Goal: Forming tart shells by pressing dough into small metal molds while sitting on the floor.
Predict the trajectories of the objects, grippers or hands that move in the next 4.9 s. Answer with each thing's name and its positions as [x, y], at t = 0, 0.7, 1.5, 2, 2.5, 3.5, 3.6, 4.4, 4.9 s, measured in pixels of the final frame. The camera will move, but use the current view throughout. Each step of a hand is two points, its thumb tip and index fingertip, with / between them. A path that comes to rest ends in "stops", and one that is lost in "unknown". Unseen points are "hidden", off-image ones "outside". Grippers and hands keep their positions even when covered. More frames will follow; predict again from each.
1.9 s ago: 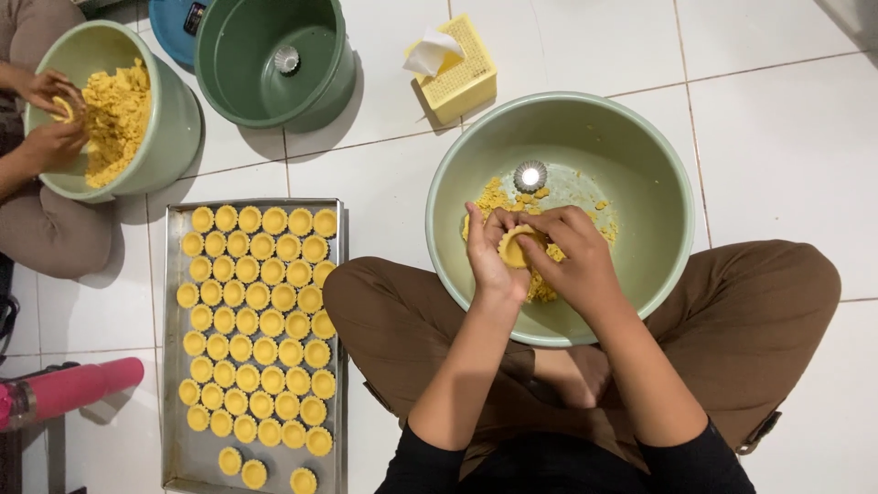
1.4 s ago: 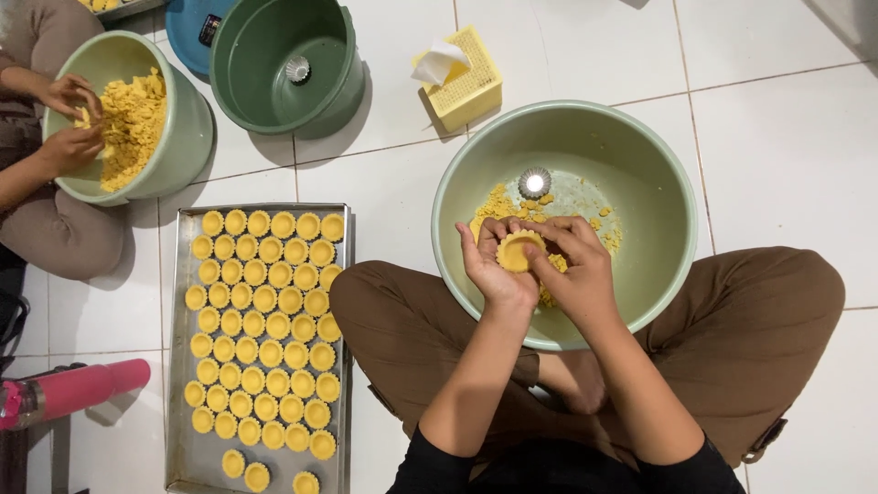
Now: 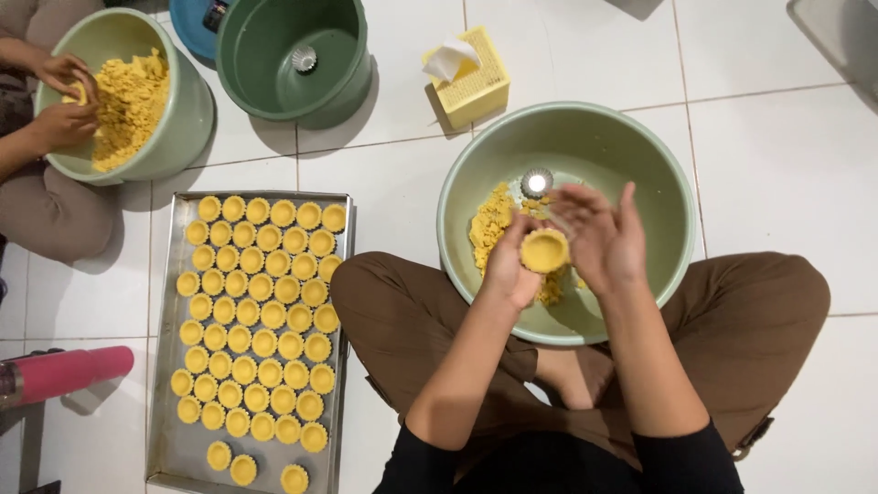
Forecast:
fluted metal tart mold lined with dough: [543, 251] [322, 364] [169, 441] outside outside outside outside outside hidden
fluted metal tart mold: [536, 182] [536, 182] [536, 182] [536, 182] [536, 182] [536, 182] [536, 182] [555, 196] [551, 185]
left hand: [510, 210]/[533, 234] [502, 236]/[519, 256] [205, 410]/[187, 425] [154, 410]/[146, 421] outside outside/[152, 490] outside [546, 196]/[547, 190] [541, 175]/[544, 173]
right hand: [639, 182]/[568, 185] [530, 242]/[518, 216] unknown

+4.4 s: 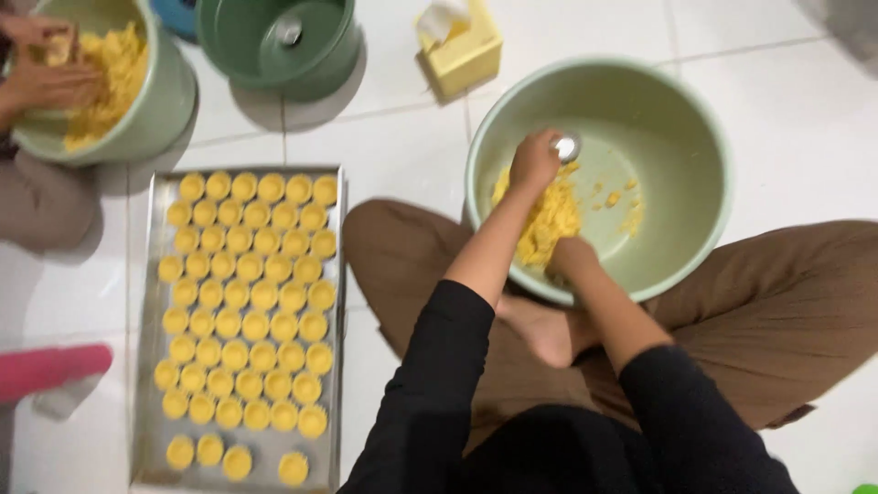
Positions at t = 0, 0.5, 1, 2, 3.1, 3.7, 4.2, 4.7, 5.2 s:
fluted metal tart mold: [564, 147] [558, 139] [557, 136] [561, 192] [576, 186] [574, 182] [571, 188] [573, 195] [578, 200]
left hand: [558, 142]/[558, 137] [552, 124]/[554, 122] [552, 124]/[547, 124] [561, 161]/[573, 167] [586, 163]/[575, 169] [588, 161]/[576, 162] [593, 170]/[586, 162] [590, 177]/[590, 165] [595, 179]/[588, 169]
right hand: [549, 274]/[560, 266] [553, 260]/[559, 269] [582, 280]/[577, 274] [595, 148]/[594, 141] [591, 192]/[599, 179] [591, 189]/[600, 173] [587, 191]/[596, 175] [590, 198]/[593, 183] [590, 197]/[592, 185]

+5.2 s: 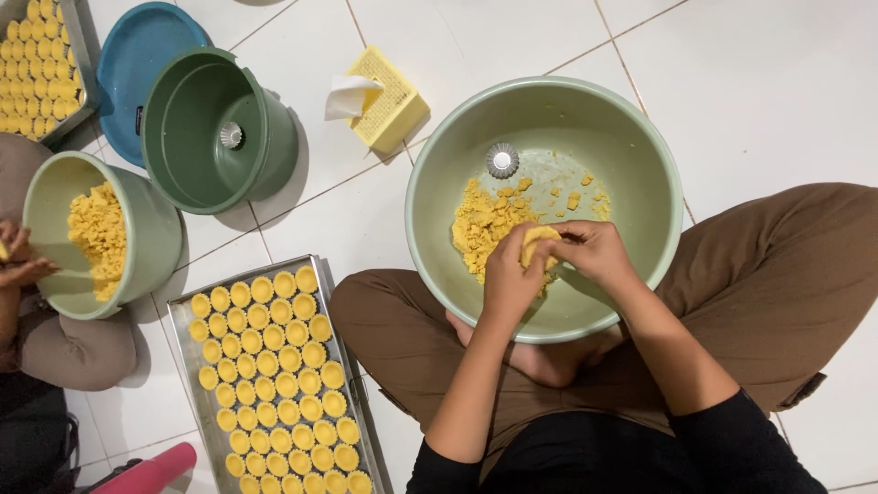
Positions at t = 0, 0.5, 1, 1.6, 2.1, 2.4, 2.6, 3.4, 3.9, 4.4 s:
fluted metal tart mold: [540, 246] [537, 245] [555, 242] [546, 246] [538, 244] [536, 249] [529, 248] [534, 250] [530, 251] [526, 264]
left hand: [539, 240]/[529, 229] [536, 246]/[524, 242] [540, 257]/[526, 254] [533, 266]/[516, 246] [527, 245]/[519, 243] [528, 244]/[515, 248] [525, 245]/[514, 247] [533, 247]/[519, 242] [525, 244]/[524, 241] [526, 260]/[520, 247]
right hand: [546, 248]/[546, 233] [548, 252]/[554, 238] [564, 240]/[570, 237] [562, 251]/[568, 249] [545, 251]/[548, 242] [542, 253]/[545, 222] [537, 256]/[546, 217] [541, 254]/[557, 216] [539, 256]/[555, 219] [530, 262]/[533, 225]

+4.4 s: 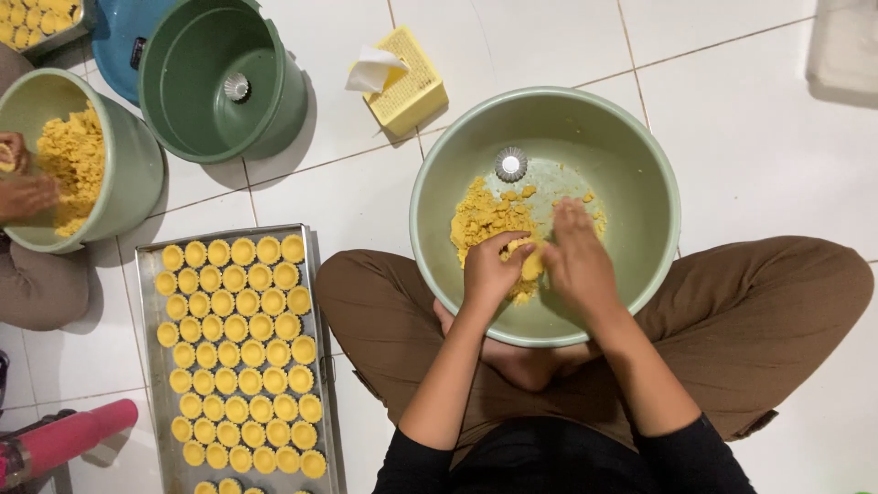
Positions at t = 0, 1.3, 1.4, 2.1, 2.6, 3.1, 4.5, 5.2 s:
fluted metal tart mold: [525, 257] [531, 247] [531, 246] hidden hidden [535, 240] stops
left hand: [526, 253]/[522, 240] [534, 241]/[527, 221] [536, 243]/[527, 214] [533, 261]/[531, 234] [543, 239]/[542, 227] [538, 240]/[539, 226] [533, 243]/[539, 226] [541, 241]/[541, 227]
right hand: [533, 254]/[540, 219] [546, 239]/[542, 210] [538, 236]/[532, 213] [540, 255]/[534, 225] [546, 250]/[547, 218] [557, 246]/[549, 207] [534, 240]/[540, 228] [546, 240]/[551, 232]

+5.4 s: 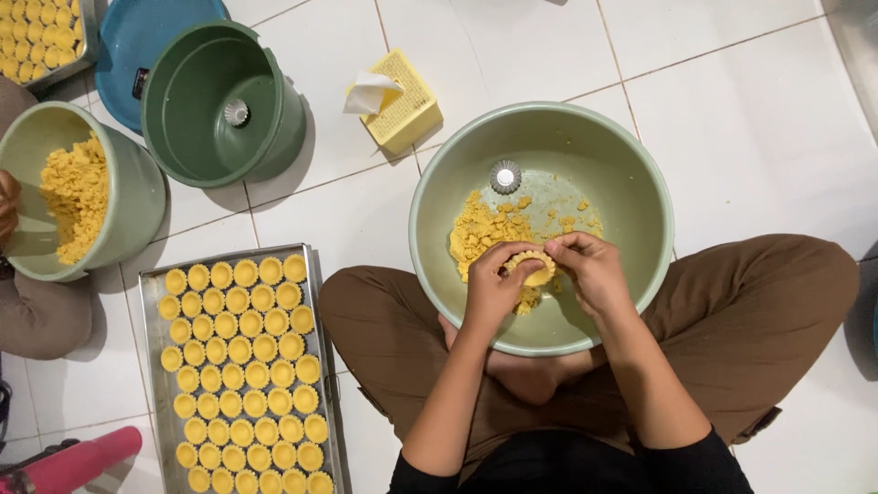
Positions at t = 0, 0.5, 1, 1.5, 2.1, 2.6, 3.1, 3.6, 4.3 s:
left hand: [538, 261]/[537, 247] [537, 260]/[538, 247] [525, 257]/[522, 245] [529, 265]/[534, 250] [527, 263]/[533, 249] [525, 257]/[524, 244] [525, 258]/[525, 241] [529, 261]/[530, 248] [519, 262]/[517, 251]
right hand: [549, 250]/[554, 246] [550, 253]/[553, 250] [540, 258]/[543, 244] [544, 262]/[546, 257] [541, 259]/[541, 253] [539, 261]/[539, 252] [549, 259]/[550, 247] [541, 263]/[543, 254] [538, 273]/[543, 254]

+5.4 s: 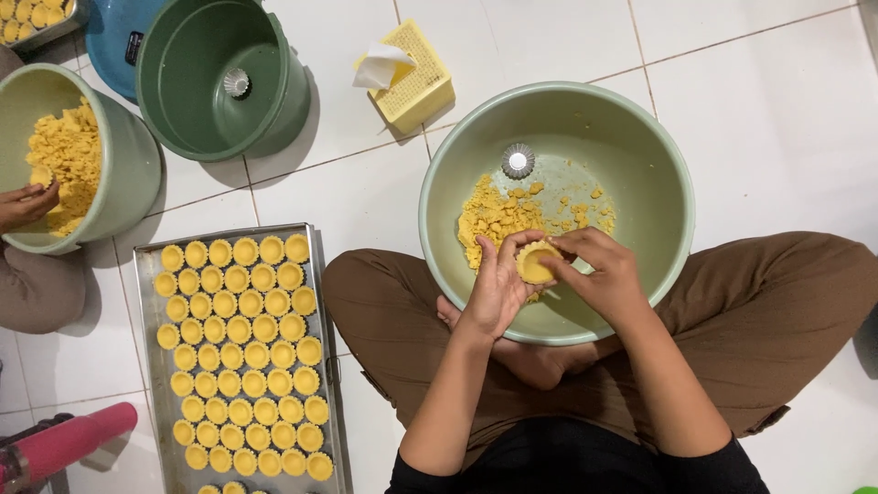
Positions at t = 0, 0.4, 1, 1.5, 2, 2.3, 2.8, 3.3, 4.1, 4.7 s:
left hand: [470, 236]/[535, 234] [537, 258]/[544, 242] [530, 252]/[526, 233] [525, 252]/[522, 235] [520, 255]/[524, 237] [483, 237]/[524, 241] [516, 237]/[559, 261] [500, 222]/[536, 241] [494, 221]/[529, 242] [501, 211]/[538, 240]
right hand: [547, 258]/[553, 239] [557, 259]/[559, 248] [556, 249]/[558, 238] [551, 254]/[555, 242] [548, 258]/[558, 233] [543, 253]/[550, 239] [563, 209]/[524, 217] [571, 199]/[523, 212] [539, 259]/[536, 226] [556, 178]/[529, 182]

